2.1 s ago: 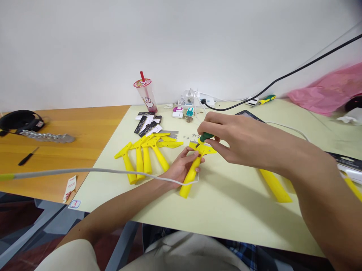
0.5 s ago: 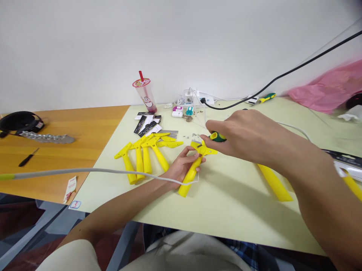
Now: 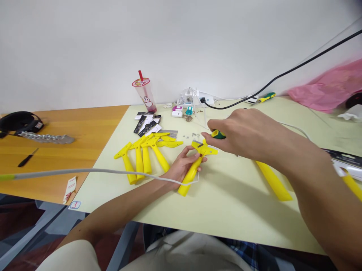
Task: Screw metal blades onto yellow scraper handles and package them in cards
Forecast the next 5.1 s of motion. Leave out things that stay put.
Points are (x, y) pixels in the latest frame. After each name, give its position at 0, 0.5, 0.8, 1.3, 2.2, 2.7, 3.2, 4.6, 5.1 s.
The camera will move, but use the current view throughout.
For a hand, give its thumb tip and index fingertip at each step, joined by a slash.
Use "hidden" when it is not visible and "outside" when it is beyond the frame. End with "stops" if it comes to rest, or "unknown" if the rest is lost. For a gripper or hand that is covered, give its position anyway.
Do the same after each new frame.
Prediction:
green and yellow screwdriver: (215, 135) (216, 133) (218, 132) (211, 131) (207, 142) (212, 143) (221, 139) (223, 147) (222, 147)
yellow scraper with blade: (193, 167) (193, 167) (193, 167) (183, 151) (170, 136) (161, 125) (164, 135) (169, 131) (172, 139)
left hand: (203, 155)/(196, 150) (203, 155)/(197, 149) (204, 155)/(197, 149) (194, 142)/(181, 135) (178, 139)/(176, 123) (169, 127)/(169, 121) (161, 124)/(163, 120) (177, 134)/(171, 120) (171, 129)/(169, 129)
right hand: (208, 134)/(216, 134) (208, 132)/(219, 136) (210, 131)/(218, 134) (212, 130)/(219, 131) (209, 146)/(207, 146) (218, 150)/(217, 141) (219, 143)/(217, 140) (211, 148)/(216, 152) (211, 148)/(213, 154)

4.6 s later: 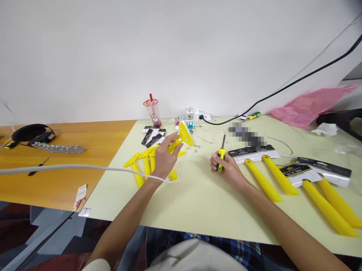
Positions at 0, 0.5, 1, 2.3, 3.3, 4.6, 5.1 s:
green and yellow screwdriver: (221, 154) (221, 154) (221, 155) (232, 150) (232, 148) (266, 126) (303, 48)
yellow scraper with blade: (178, 141) (180, 148) (186, 151) (216, 145) (216, 147) (235, 149) (231, 100)
black and white packaging card: hidden hidden hidden (155, 126) (201, 99) (202, 112) (203, 119)
left hand: (183, 144)/(179, 133) (180, 139)/(177, 140) (186, 143)/(184, 144) (158, 131)/(152, 132) (191, 117)/(205, 114) (192, 124)/(208, 123) (192, 129)/(205, 130)
right hand: (212, 155)/(216, 160) (212, 155)/(214, 161) (208, 158)/(215, 162) (215, 152)/(223, 158) (214, 150)/(223, 154) (237, 132)/(250, 133) (247, 64)/(267, 69)

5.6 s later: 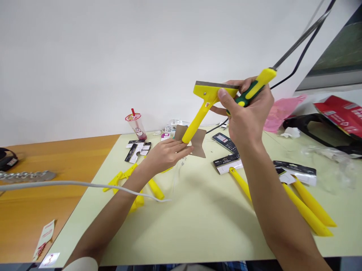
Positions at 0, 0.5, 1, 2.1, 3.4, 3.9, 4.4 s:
green and yellow screwdriver: (266, 77) (267, 75) (254, 79) (214, 99) (210, 98) (210, 100) (214, 97)
yellow scraper with blade: (201, 113) (201, 114) (197, 119) (186, 143) (175, 150) (170, 152) (170, 143)
black and white packaging card: (192, 141) (190, 139) (190, 137) (187, 132) (173, 127) (172, 126) (174, 115)
left hand: (183, 150)/(192, 151) (183, 149)/(188, 151) (182, 150)/(190, 151) (179, 147)/(188, 146) (171, 125)/(169, 121) (168, 123)/(165, 120) (173, 128)/(172, 126)
right hand: (219, 91)/(237, 90) (221, 90)/(236, 92) (211, 99)/(229, 95) (191, 123)/(210, 117) (186, 116)/(202, 116) (183, 124)/(205, 115) (187, 114)/(204, 112)

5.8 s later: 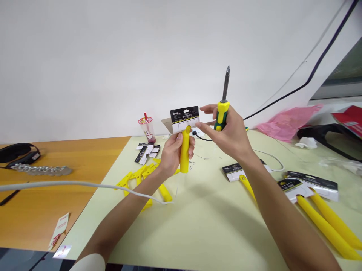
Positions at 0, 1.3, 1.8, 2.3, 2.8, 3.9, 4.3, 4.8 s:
green and yellow screwdriver: (223, 106) (214, 113) (216, 112) (224, 107) (238, 140) (244, 158) (222, 170) (204, 186)
yellow scraper with blade: (185, 146) (185, 139) (183, 151) (192, 152) (235, 192) (239, 195) stops
black and white packaging card: (184, 119) (192, 120) (187, 124) (193, 128) (220, 162) (228, 177) stops
yellow scraper handle: hidden hidden hidden hidden hidden (131, 194) (127, 193) (118, 189)
left hand: (187, 132)/(191, 133) (193, 138)/(187, 125) (186, 133)/(184, 139) (188, 133)/(190, 137) (220, 170)/(214, 164) (173, 166)/(170, 165) (132, 180)/(124, 177) (124, 170)/(122, 164)
right hand: (196, 123)/(208, 116) (188, 126)/(199, 112) (193, 125)/(203, 114) (200, 127)/(216, 121) (223, 155)/(235, 151) (237, 160)/(245, 165) (216, 172)/(217, 169) (199, 187)/(199, 187)

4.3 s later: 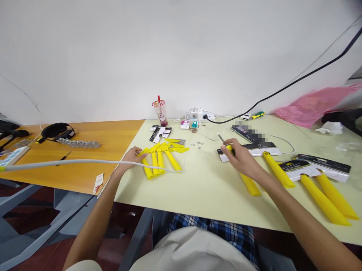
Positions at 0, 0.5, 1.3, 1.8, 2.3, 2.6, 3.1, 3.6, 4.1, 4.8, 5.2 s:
green and yellow screwdriver: (228, 148) (209, 162) (207, 161) stops
yellow scraper handle: (145, 163) (139, 156) (196, 127) (212, 129) (203, 131) (208, 128) (207, 136) (210, 136) (213, 138) (218, 137) (216, 138)
yellow plastic clamp plate: hidden hidden hidden hidden hidden (175, 141) (175, 139) (179, 122) (194, 117) (204, 137) (202, 140)
left hand: (148, 154)/(142, 151) (142, 143)/(140, 140) (184, 122)/(187, 115) (170, 130)/(172, 130) (171, 132)/(171, 133) (173, 135)/(173, 136) (175, 142)/(172, 138) (180, 125)/(177, 124) (194, 122)/(192, 122) (188, 137)/(186, 135) (182, 141)/(178, 139)
right hand: (222, 148)/(224, 147) (206, 162)/(206, 163) (189, 139)/(189, 137) (207, 138)/(206, 135) (206, 141)/(205, 130) (208, 138)/(208, 130) (208, 137)/(205, 140) (209, 136)/(208, 139) (207, 136)/(209, 143) stops

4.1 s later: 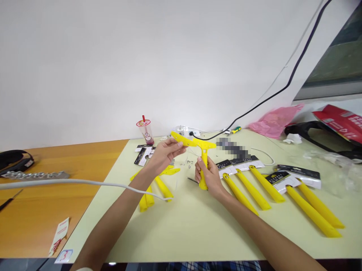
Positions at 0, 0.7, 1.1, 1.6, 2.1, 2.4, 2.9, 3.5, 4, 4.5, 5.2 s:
yellow scraper handle: (204, 161) (209, 160) (208, 161) (207, 161) (205, 162) (204, 162) (199, 165) (192, 166) (191, 166) (193, 175) (186, 158)
yellow plastic clamp plate: (183, 139) (194, 158) (192, 162) (191, 164) (190, 166) (189, 167) (186, 171) (184, 177) (184, 179) (187, 176) (179, 155)
metal scraper blade: hidden (169, 161) (168, 160) (167, 159) (164, 153) (167, 139) (176, 138) (187, 149) (187, 150) (181, 152) (177, 145)
left hand: (183, 144)/(181, 143) (177, 158)/(175, 155) (171, 162)/(166, 159) (169, 162)/(165, 159) (168, 155)/(163, 155) (167, 145)/(164, 143) (174, 143)/(173, 140) (186, 152)/(186, 151) (189, 153)/(187, 152) (185, 154)/(183, 152) (180, 146)/(175, 143)
right hand: (197, 157)/(200, 164) (199, 157)/(202, 164) (198, 158)/(201, 166) (197, 158)/(200, 166) (195, 159)/(200, 168) (194, 159)/(199, 168) (189, 164)/(195, 170) (185, 170)/(191, 175) (185, 170)/(190, 175) (180, 160)/(184, 164) (184, 134)/(182, 143)

